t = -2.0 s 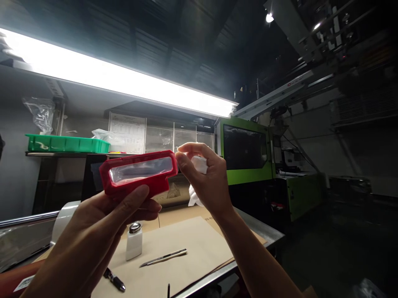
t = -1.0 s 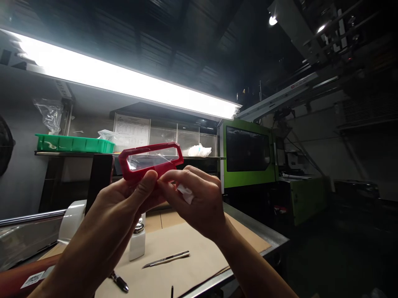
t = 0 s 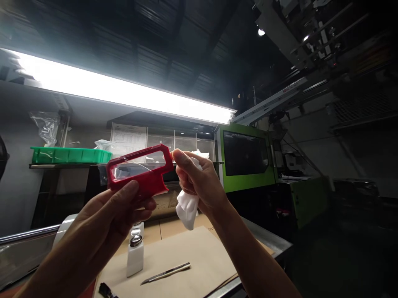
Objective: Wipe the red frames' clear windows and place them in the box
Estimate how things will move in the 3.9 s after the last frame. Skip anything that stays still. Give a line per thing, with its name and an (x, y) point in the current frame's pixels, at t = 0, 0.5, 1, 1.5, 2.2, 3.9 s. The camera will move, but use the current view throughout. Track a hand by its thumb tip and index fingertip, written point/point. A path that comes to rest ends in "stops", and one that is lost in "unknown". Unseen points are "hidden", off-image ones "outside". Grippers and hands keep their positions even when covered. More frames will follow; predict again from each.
red frame with clear window: (141, 170) (142, 170) (152, 144) (153, 137) (140, 159) hidden
white wiping cloth: (188, 203) (189, 204) (182, 199) (182, 195) (218, 196) hidden
left hand: (142, 183)/(147, 183) (143, 184)/(148, 187) (159, 156)/(162, 149) (157, 146)/(163, 142) (145, 166)/(148, 170) unknown
right hand: (174, 151)/(175, 168) (175, 154)/(174, 164) (171, 156)/(183, 165) (169, 147)/(176, 152) (166, 190)/(149, 158) unknown

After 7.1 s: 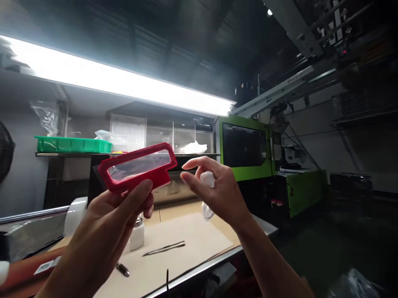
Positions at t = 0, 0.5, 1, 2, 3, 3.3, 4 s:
red frame with clear window: (138, 169) (124, 159) (120, 157) (116, 150) (129, 146) (133, 138) (135, 128)
white wiping cloth: (208, 190) (191, 174) (182, 161) (167, 171) (168, 180) (163, 189) (168, 181)
left hand: (154, 186)/(150, 196) (141, 178)/(136, 189) (136, 171)/(136, 185) (128, 161)/(131, 168) (136, 159)/(139, 172) (138, 149)/(140, 161) (137, 138)/(142, 138)
right hand: (179, 178)/(182, 171) (163, 137)/(164, 137) (155, 143)/(155, 146) (140, 162)/(138, 162) (160, 134)/(167, 150) (147, 146)/(161, 156) (144, 146)/(159, 149)

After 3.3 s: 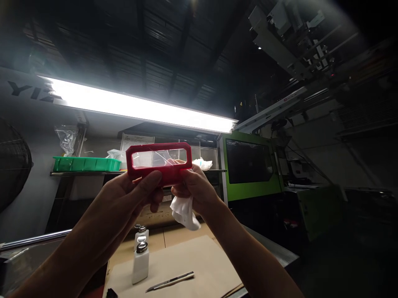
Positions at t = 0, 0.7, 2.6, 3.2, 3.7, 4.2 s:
red frame with clear window: (159, 162) (161, 153) hidden hidden hidden hidden
white wiping cloth: (185, 210) (188, 202) hidden hidden hidden hidden
left hand: (165, 173)/(164, 183) (166, 163)/(167, 162) unknown

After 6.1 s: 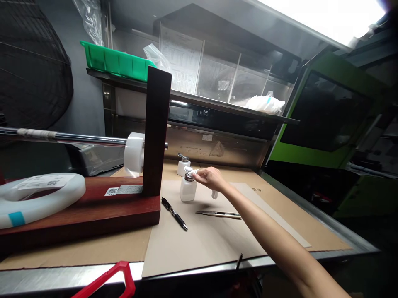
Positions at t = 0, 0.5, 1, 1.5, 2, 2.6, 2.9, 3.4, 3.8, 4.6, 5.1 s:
white wiping cloth: (205, 180) (207, 181) (236, 159) hidden hidden hidden hidden hidden hidden hidden hidden
right hand: (192, 175)/(202, 183) (193, 176)/(201, 184) (233, 133)/(214, 136) unknown

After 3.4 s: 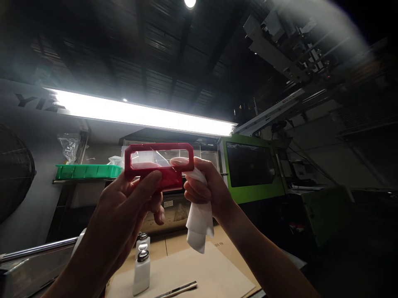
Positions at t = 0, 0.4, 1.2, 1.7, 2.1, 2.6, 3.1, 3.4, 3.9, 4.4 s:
red frame with clear window: (159, 164) (160, 164) (157, 164) (158, 166) (156, 167) (150, 166) (152, 167) (150, 182) (151, 204) (147, 213)
white wiping cloth: (199, 212) (197, 214) (194, 211) (191, 216) (189, 214) (196, 186) (199, 162) (215, 213) (170, 242) (192, 253)
left hand: (166, 174)/(161, 174) (168, 175)/(161, 174) (165, 174)/(160, 174) (163, 176)/(159, 174) (163, 175)/(159, 175) (159, 175)/(155, 178) (160, 178)/(155, 181) (152, 194)/(150, 190) (150, 210)/(141, 192) (142, 218)/(144, 209)
right hand: (192, 162)/(180, 174) (195, 161)/(186, 173) (194, 160)/(193, 176) (193, 161)/(183, 170) (192, 161)/(187, 176) (202, 164)/(186, 170) (198, 165)/(186, 159) (209, 194)/(209, 216) (170, 241)/(159, 204) (186, 209)/(174, 210)

